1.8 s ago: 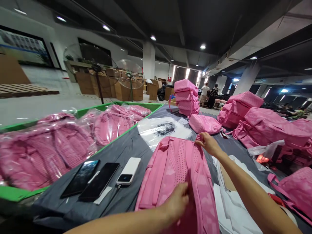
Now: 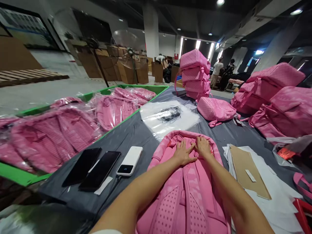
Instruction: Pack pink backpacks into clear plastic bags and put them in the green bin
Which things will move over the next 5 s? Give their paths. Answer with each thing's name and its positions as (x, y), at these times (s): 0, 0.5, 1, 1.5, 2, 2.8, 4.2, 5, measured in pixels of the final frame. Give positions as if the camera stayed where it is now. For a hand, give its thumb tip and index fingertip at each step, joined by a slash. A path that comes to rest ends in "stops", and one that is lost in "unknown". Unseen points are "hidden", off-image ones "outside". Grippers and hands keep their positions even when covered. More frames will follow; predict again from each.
pink backpack: (184, 185) (185, 176) (184, 181) (184, 173) (184, 171) (183, 170) (185, 177) (183, 198)
left hand: (199, 160)/(195, 144) (194, 154)/(195, 142) (193, 156)/(194, 143) (188, 152)/(191, 149) (187, 151)/(190, 148) (191, 148)/(190, 143) (184, 181)/(187, 168) (194, 188)/(189, 170)
right hand: (196, 144)/(197, 140) (207, 147)/(205, 139) (207, 147)/(206, 143) (186, 138)/(183, 137) (184, 135)/(181, 136) (189, 137)/(185, 134) (175, 225)/(173, 222) (194, 161)/(196, 153)

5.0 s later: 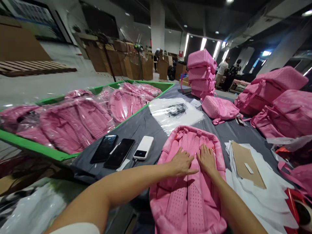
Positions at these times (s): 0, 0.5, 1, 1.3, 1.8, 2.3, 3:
pink backpack: (189, 177) (187, 153) (187, 148) (187, 147) (189, 172) stops
clear plastic bag: (175, 112) (175, 112) (176, 111) (176, 109) (180, 116) (182, 137) (180, 136)
left hand: (199, 170)/(194, 157) (198, 150)/(198, 137) (196, 147)/(197, 133) (195, 147)/(196, 134) (191, 133)/(191, 131) (175, 162)/(168, 164) (148, 155)/(156, 148)
right hand: (198, 151)/(200, 145) (188, 123)/(188, 123) (178, 125)/(182, 126) (185, 113)/(186, 117) (185, 124)/(188, 129) (179, 131)/(182, 139) (197, 148)/(194, 150)

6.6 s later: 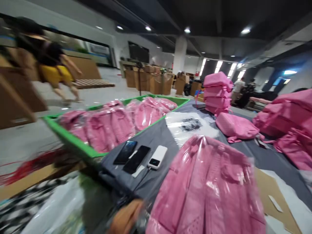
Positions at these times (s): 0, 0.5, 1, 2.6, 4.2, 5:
pink backpack: (207, 192) (210, 185) (212, 179) (217, 167) stops
clear plastic bag: (207, 189) (208, 189) (208, 189) (204, 177) (206, 174) hidden

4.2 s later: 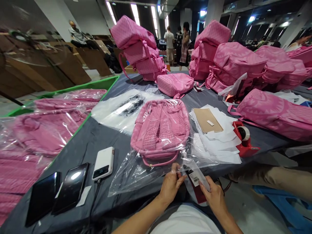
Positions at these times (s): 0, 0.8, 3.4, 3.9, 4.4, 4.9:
clear plastic bag: (160, 138) hidden (161, 138) (165, 133) stops
right hand: (200, 182)/(200, 183) (211, 196)/(204, 190) (184, 141)/(185, 135) (176, 148)/(173, 140) (176, 145)/(174, 141) (171, 160)/(169, 156)

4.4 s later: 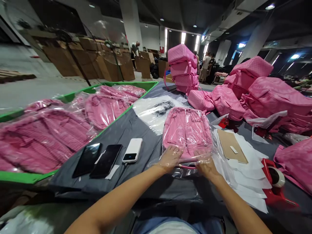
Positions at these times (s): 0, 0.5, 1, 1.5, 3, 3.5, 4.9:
pink backpack: (187, 133) (188, 135) (187, 135) (186, 140) stops
clear plastic bag: (188, 141) (189, 143) (188, 143) (187, 147) (188, 152) (189, 154) (186, 148)
left hand: (182, 157)/(183, 150) (184, 165)/(183, 171) (171, 151)/(170, 161) (161, 180)/(145, 172) (147, 175)/(144, 187) (142, 176)/(138, 183) (150, 162)/(150, 156)
right hand: (195, 158)/(193, 154) (187, 172)/(186, 167) (185, 170)/(182, 170) (225, 206)/(242, 196) unknown

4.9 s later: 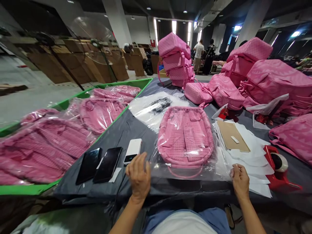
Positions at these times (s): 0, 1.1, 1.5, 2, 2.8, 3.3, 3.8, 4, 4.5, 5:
left hand: (151, 163)/(151, 156) (176, 157)/(173, 162) (178, 157)/(173, 163) (177, 159)/(173, 161) (177, 158)/(172, 164) (177, 156)/(173, 161) (177, 157)/(174, 161) (177, 163)/(177, 156) (166, 156)/(165, 158) (163, 155)/(164, 156)
right hand: (234, 164)/(232, 167) (229, 154)/(230, 159) (260, 168)/(263, 172) (297, 178)/(293, 184) (280, 183)/(282, 198) (196, 157)/(200, 156) (196, 167)/(201, 160) (194, 168)/(200, 160) (198, 158)/(204, 157) (302, 183)/(301, 188)

